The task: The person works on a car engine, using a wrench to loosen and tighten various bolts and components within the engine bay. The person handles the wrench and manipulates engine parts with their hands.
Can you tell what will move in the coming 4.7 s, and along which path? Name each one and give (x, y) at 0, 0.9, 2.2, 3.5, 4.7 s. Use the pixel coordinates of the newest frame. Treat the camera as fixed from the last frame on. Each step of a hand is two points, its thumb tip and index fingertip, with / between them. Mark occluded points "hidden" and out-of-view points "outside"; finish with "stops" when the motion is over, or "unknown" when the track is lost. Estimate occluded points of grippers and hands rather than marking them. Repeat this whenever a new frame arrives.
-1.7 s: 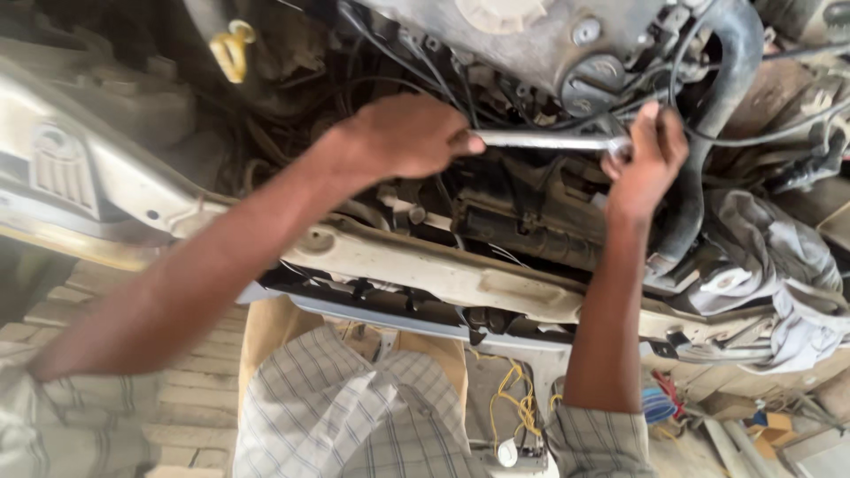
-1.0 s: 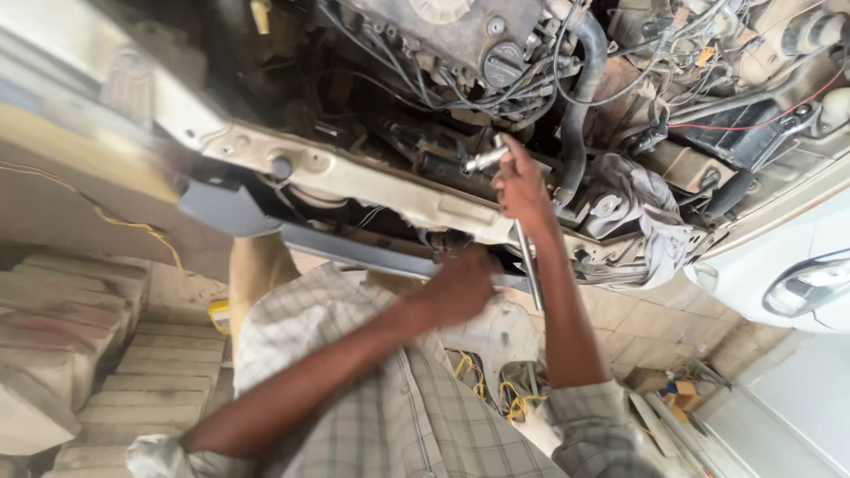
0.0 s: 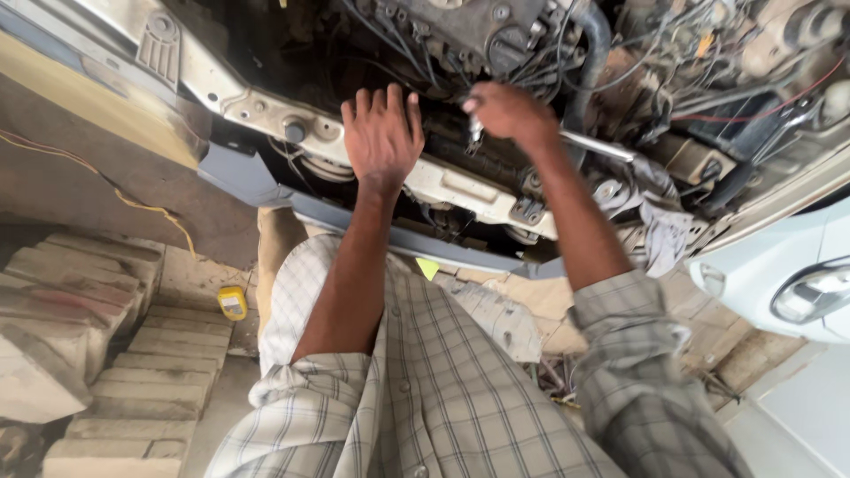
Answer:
chrome socket wrench: (551, 130) (535, 125) (539, 145) (535, 151) (588, 181)
right hand: (476, 104)/(482, 113) (473, 122)/(480, 96) (474, 119)/(494, 126) (480, 114)/(492, 122) (562, 146)/(563, 152)

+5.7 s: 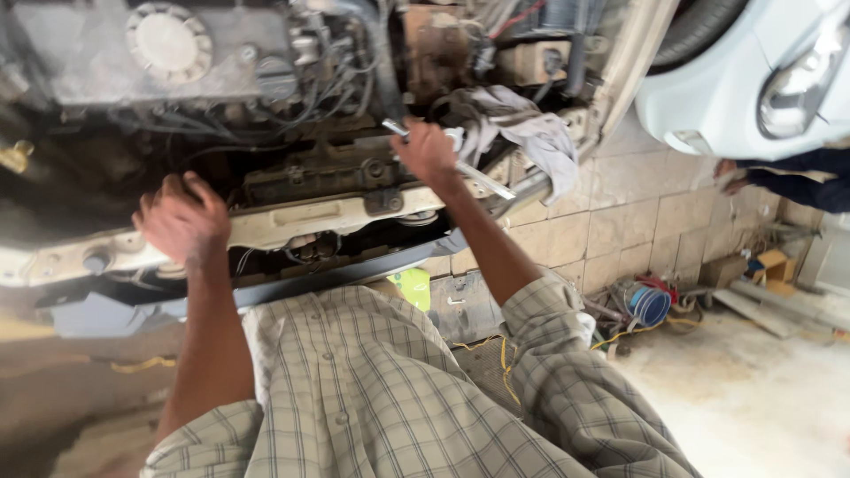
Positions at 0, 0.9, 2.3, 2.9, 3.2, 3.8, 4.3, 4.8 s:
chrome socket wrench: (450, 159) (449, 219) (460, 193) (466, 195) (469, 200) (467, 205) (466, 205) (459, 201)
left hand: (186, 178)/(187, 191) (256, 129)/(251, 134) (264, 152)/(249, 151) (266, 139)/(260, 135) (270, 146)/(266, 137) (272, 143)/(275, 139) (256, 140)/(246, 136) (278, 138)/(250, 120)
right hand: (393, 139)/(407, 123) (430, 180)/(438, 180) (438, 152)/(435, 151) (443, 152)/(440, 149) (443, 155)/(439, 149) (448, 157)/(444, 157) (443, 160)/(441, 163) (441, 154)/(439, 157)

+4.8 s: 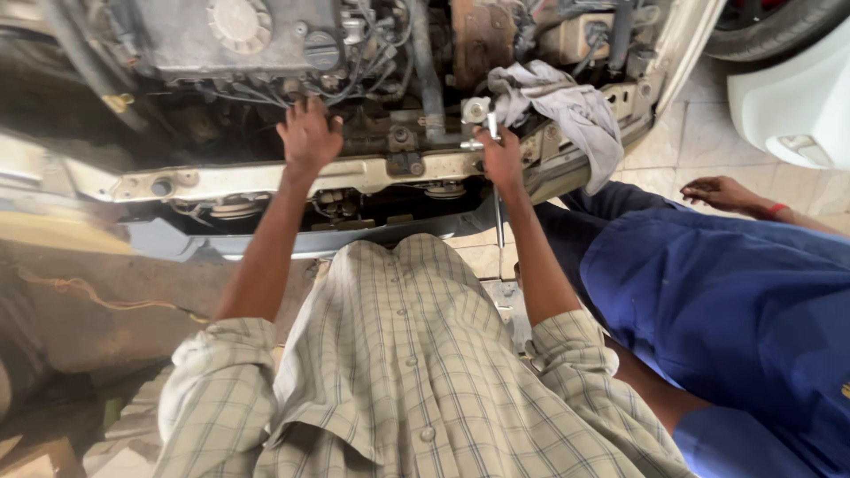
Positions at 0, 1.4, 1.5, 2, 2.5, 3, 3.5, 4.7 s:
chrome socket wrench: (497, 179) (467, 143) (467, 142) (468, 148) (470, 142) (473, 144) (469, 144) (457, 145)
left hand: (337, 117)/(317, 103) (365, 41)/(335, 29) (367, 57)/(344, 35) (376, 70)/(336, 38) (359, 64)/(343, 38) (347, 71)/(358, 51) (354, 54)/(345, 84) (383, 133)/(368, 127)
right hand: (478, 131)/(478, 136) (434, 123)/(439, 103) (434, 121)/(439, 102) (438, 130)/(441, 108) (437, 127)/(440, 104) (440, 125)/(443, 103) (436, 129)/(442, 110) (425, 111)/(433, 103)

